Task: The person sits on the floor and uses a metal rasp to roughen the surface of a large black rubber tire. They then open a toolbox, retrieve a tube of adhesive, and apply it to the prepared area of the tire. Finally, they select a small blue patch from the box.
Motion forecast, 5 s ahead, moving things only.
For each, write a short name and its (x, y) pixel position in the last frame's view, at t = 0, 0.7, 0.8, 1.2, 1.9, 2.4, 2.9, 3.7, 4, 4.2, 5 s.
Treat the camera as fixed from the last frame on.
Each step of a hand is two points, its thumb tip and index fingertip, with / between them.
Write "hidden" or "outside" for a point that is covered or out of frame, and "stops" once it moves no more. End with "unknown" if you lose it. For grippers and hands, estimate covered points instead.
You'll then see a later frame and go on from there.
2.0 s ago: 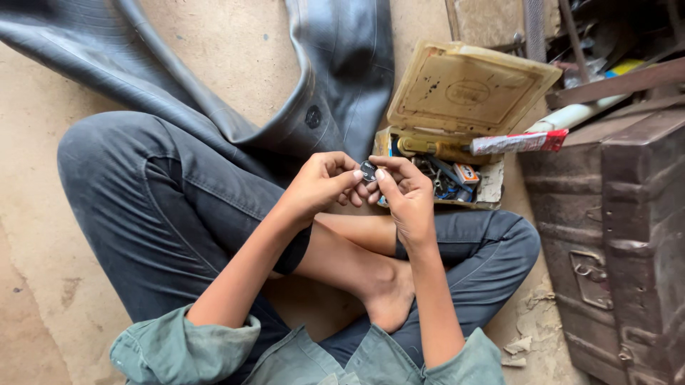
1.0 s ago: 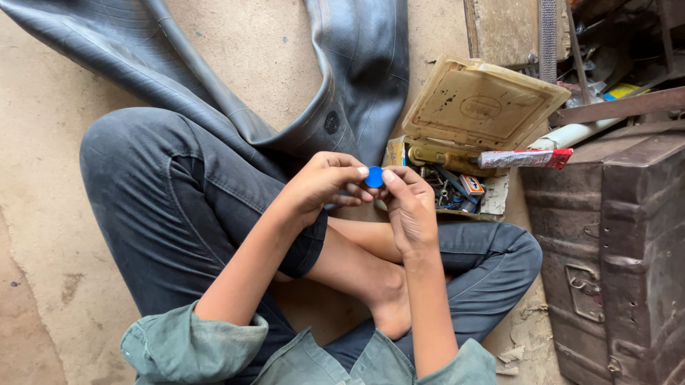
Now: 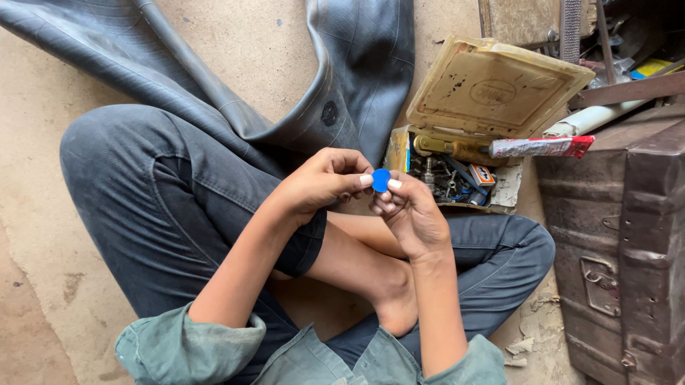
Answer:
small round blue patch: (381, 181) (435, 170) (431, 171) (415, 176) stops
small round blue patch: hidden hidden hidden hidden (447, 177) (401, 185) (375, 177) (364, 172) (367, 174) stops
left hand: (372, 180)/(371, 183) (366, 170)/(364, 175) (366, 168)/(361, 174) (368, 167)/(355, 174) (377, 173)/(369, 177) (384, 187)/(383, 186) (369, 169)/(362, 168) (355, 166)/(362, 157) (355, 167)/(360, 163) (359, 166)/(361, 168) (363, 168)/(366, 171)
right hand: (395, 180)/(385, 182) (447, 168)/(438, 170) (455, 170)/(447, 173) (403, 193)/(411, 188) (450, 173)/(449, 177) (406, 184)/(404, 183) (378, 180)/(374, 165) (381, 172)/(373, 164) (381, 174)/(376, 167) (380, 174)/(373, 171) (381, 175)/(371, 178)

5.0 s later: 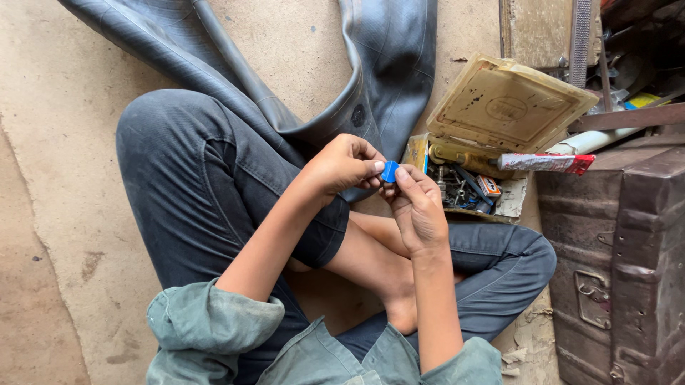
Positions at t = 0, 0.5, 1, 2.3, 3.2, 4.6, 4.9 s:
right hand: (402, 170)/(392, 173) (402, 170)/(397, 169) (404, 167)/(404, 162) (389, 168)/(384, 158) (388, 170)/(385, 171) (398, 179)/(393, 175) (403, 174)/(387, 175)

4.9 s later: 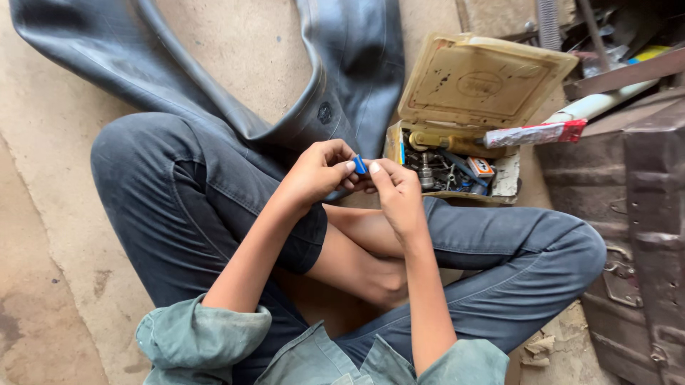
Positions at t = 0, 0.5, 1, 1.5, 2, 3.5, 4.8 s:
small round blue patch: (360, 166) (358, 166) (366, 157) (369, 144) (366, 145) (496, 171) hidden
left hand: (354, 165)/(358, 166) (348, 166)/(353, 168) (357, 154)/(360, 161) (357, 143)/(360, 152) (357, 144)/(359, 149) (352, 151)/(352, 150) (377, 174)/(369, 174)
right hand: (372, 165)/(358, 168) (371, 167)/(363, 161) (380, 162)/(364, 166) (385, 148)/(369, 153) (374, 148)/(362, 151) (500, 171)/(509, 166) (404, 173)/(388, 151)

